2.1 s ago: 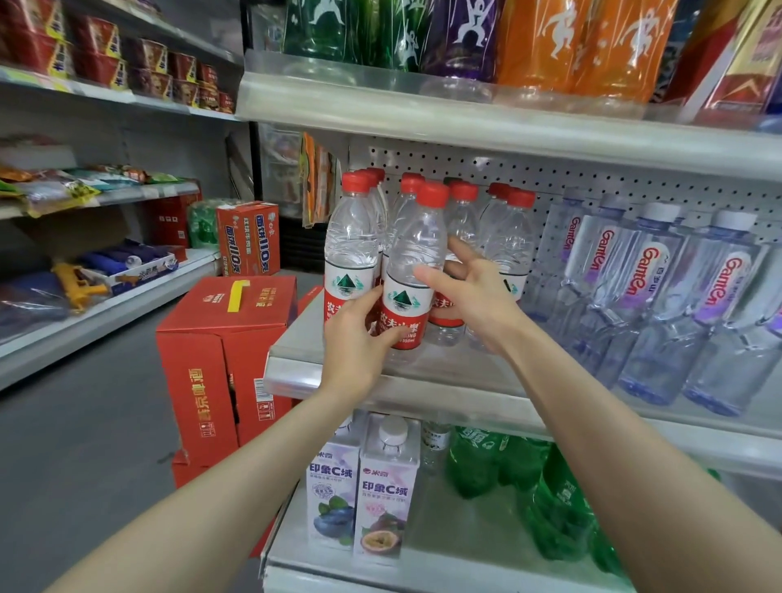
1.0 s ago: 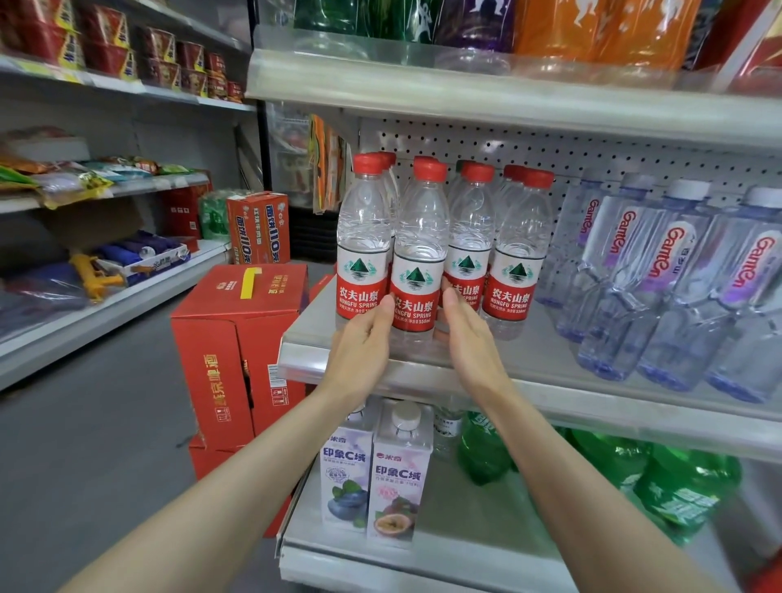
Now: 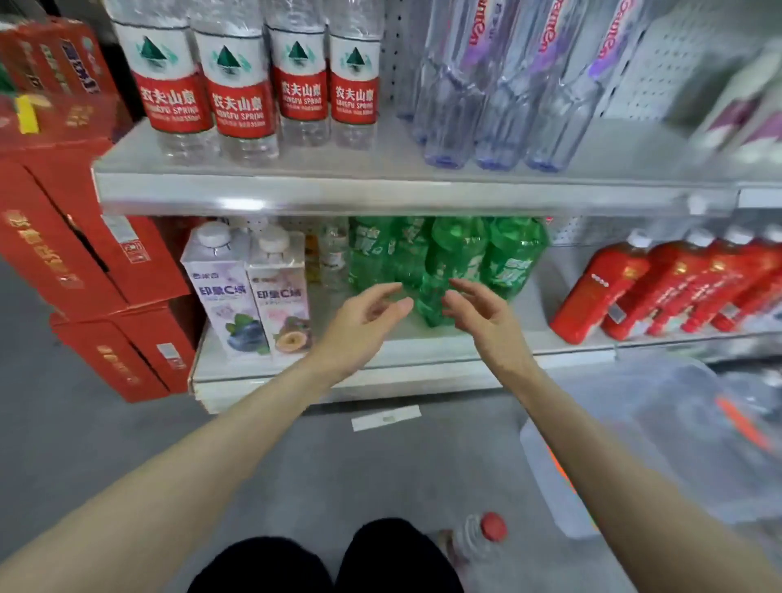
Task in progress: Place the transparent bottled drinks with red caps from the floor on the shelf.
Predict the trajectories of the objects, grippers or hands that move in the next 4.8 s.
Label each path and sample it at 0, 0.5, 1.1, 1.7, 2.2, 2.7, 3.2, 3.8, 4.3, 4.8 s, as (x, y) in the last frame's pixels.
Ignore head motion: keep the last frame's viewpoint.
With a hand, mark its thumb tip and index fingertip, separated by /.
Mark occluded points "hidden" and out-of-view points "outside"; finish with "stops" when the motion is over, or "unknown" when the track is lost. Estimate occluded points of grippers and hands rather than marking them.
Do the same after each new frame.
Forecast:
red-capped Nongfu Spring water bottle: (468, 540) (468, 540) (479, 527) (417, 306) (335, 111) (301, 8) (295, 23) (286, 20) (287, 25) (290, 42)
left hand: (411, 301)/(409, 282) (467, 408)/(461, 390) (452, 416)/(448, 409) (407, 344)/(396, 300) (345, 190)/(324, 137) (323, 91)/(287, 38) (294, 89)/(283, 65) (256, 53)/(280, 65) (252, 55)/(276, 72) (238, 103)/(247, 106)
right hand: (439, 295)/(443, 280) (480, 475)/(483, 455) (479, 509)/(482, 492) (429, 240)/(430, 231) outside (308, 5)/outside (305, 19)/outside (315, 42)/(311, 47) (324, 53)/(309, 49) (304, 96)/(305, 88)

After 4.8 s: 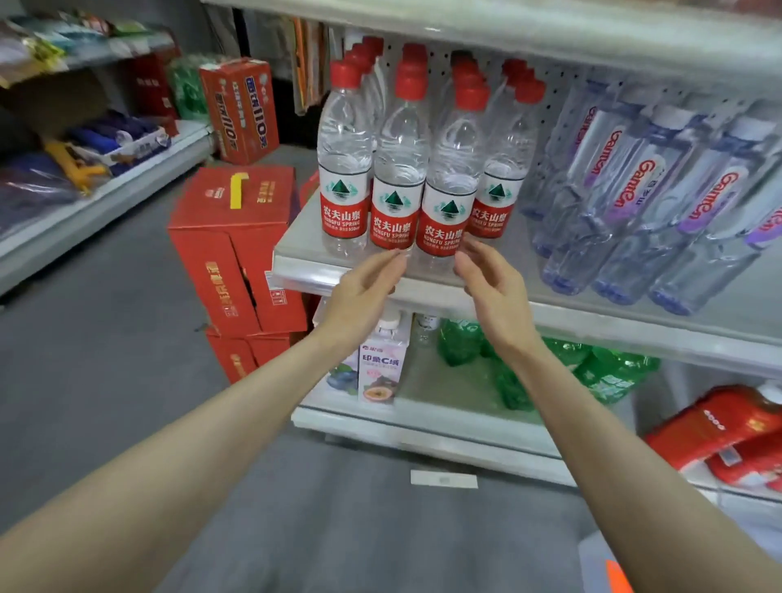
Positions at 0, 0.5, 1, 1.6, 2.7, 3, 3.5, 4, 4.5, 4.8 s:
left hand: (401, 257)/(404, 247) (237, 496)/(242, 472) outside outside unknown
right hand: (453, 253)/(453, 236) (326, 485)/(330, 462) outside outside/(236, 592) unknown

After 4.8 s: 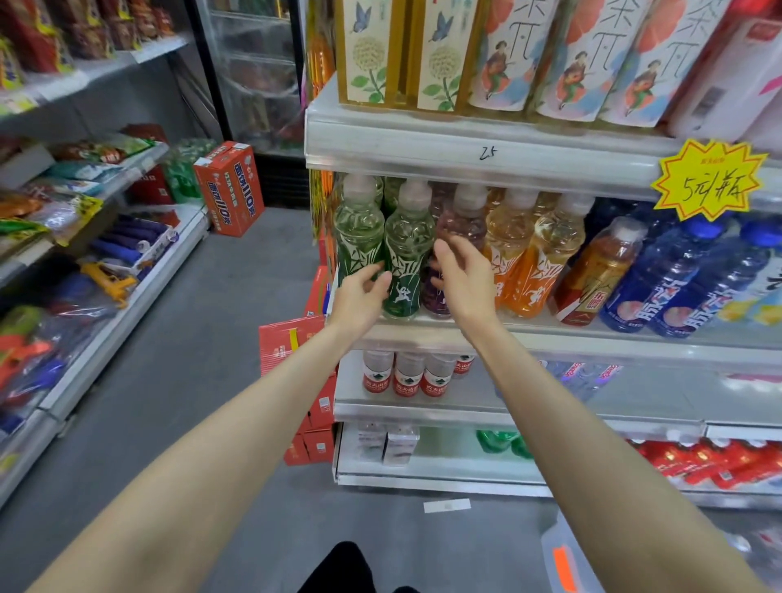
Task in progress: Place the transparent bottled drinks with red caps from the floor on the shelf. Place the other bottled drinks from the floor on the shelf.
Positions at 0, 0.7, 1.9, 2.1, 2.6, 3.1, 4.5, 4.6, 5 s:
green sports drink bottle with white cap: (407, 251) (407, 249) (486, 180) (486, 180) hidden hidden hidden hidden hidden
left hand: (390, 273)/(380, 264) (380, 261)/(382, 266) (461, 197)/(448, 195) (649, 132)/(608, 110) unknown
right hand: (435, 242)/(438, 236) (434, 255)/(417, 256) (523, 199)/(511, 195) (727, 150)/(702, 137) unknown

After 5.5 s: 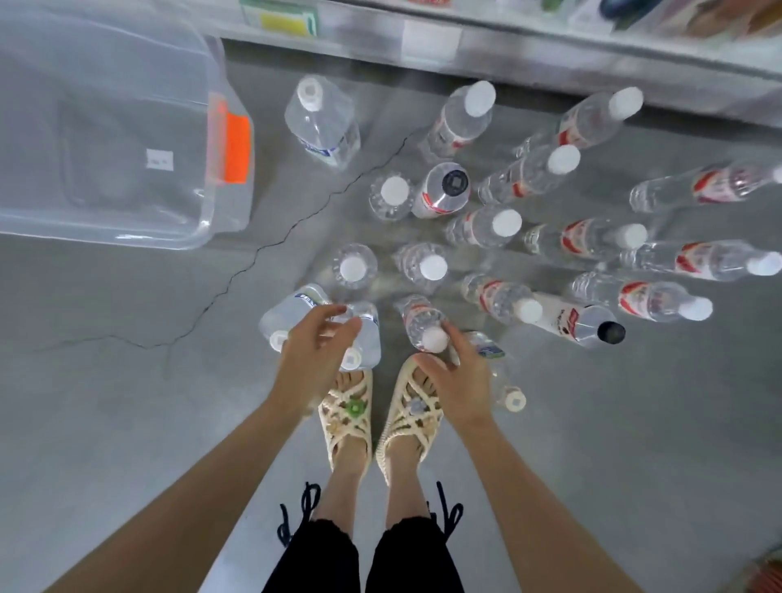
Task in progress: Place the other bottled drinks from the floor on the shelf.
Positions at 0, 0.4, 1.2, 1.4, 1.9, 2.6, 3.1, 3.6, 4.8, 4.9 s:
right hand: (420, 354)/(436, 320) (435, 344)/(445, 318) unknown

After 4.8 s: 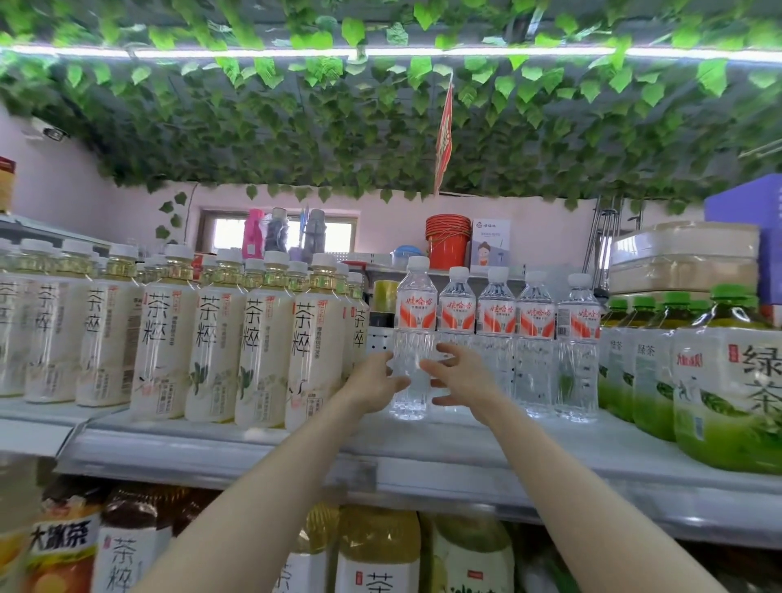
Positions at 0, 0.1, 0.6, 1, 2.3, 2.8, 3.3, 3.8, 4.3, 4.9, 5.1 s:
white-capped Wahaha water bottle: hidden hidden hidden hidden hidden hidden hidden outside outside (491, 324) (483, 324)
left hand: (410, 378)/(394, 351) (414, 378)/(393, 347) (423, 447)/(395, 399) outside unknown
right hand: (421, 359)/(434, 344) (431, 352)/(445, 340) (452, 404)/(464, 381) outside unknown

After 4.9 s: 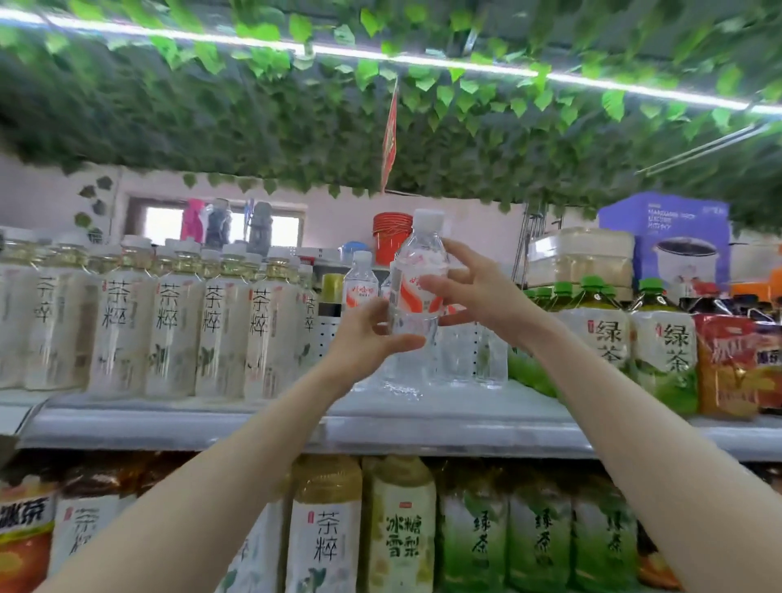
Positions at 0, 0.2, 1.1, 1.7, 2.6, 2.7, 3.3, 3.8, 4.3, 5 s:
white-capped Wahaha water bottle: (415, 303) (412, 306) (404, 326) (400, 325) (397, 326) (397, 326) (397, 326) hidden hidden hidden
left hand: (426, 337)/(414, 310) (421, 332)/(413, 312) (405, 358)/(393, 338) (399, 354)/(378, 335) (397, 357)/(380, 337) (399, 355)/(383, 336) outside/(322, 566) outside unknown
right hand: (419, 279)/(425, 238) (412, 281)/(421, 245) (410, 318)/(416, 289) (406, 322)/(416, 293) (408, 322)/(424, 295) (410, 324)/(423, 298) (379, 558)/(386, 525) outside unknown

